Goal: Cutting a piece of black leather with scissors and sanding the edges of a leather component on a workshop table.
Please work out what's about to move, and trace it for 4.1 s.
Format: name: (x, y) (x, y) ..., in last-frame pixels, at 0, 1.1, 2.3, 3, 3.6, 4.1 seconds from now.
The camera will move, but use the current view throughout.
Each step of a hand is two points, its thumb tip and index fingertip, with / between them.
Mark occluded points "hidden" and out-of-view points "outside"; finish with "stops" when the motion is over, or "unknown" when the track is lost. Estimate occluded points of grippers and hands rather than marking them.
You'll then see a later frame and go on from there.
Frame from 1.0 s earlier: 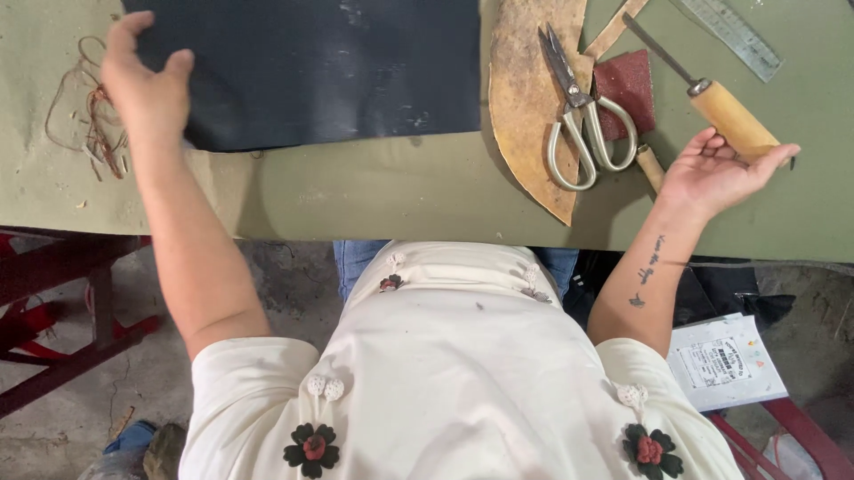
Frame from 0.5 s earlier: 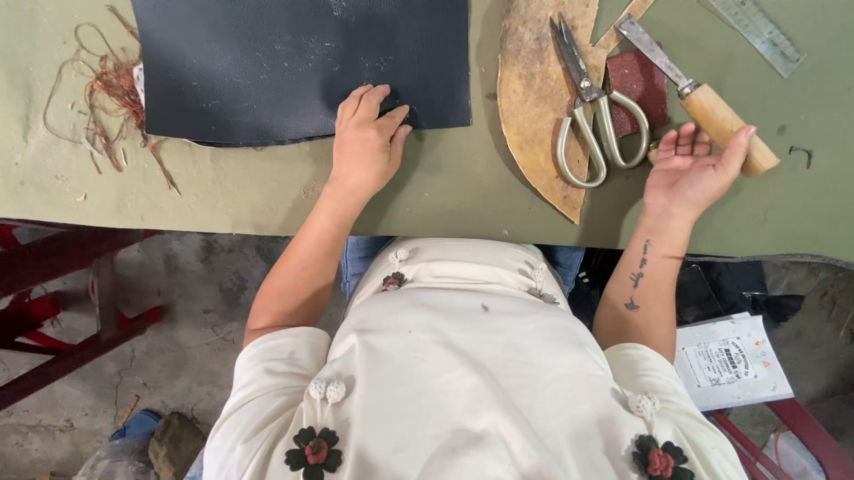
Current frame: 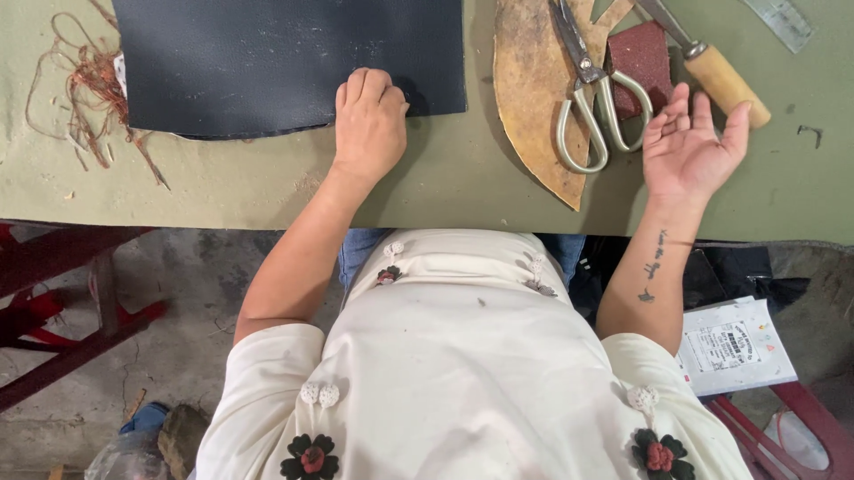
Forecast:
black leather sheet: (291, 56) (291, 56) (291, 56) (280, 30) (432, 46) (447, 38)
red-brown sandpaper block: (640, 67) (640, 67) (777, 50) (667, 104) (634, 128) (563, 95)
left hand: (401, 107)/(394, 106) (442, 162)/(409, 99) (435, 147)/(400, 88) (429, 127)/(405, 77) (534, 182)/(542, 128) (533, 180)/(536, 125)
right hand: (743, 103)/(696, 89) (646, 95)/(655, 83) (757, 52)/(783, 49) (689, 133)/(666, 56) (634, 144)/(628, 98) (537, 121)/(600, 51)

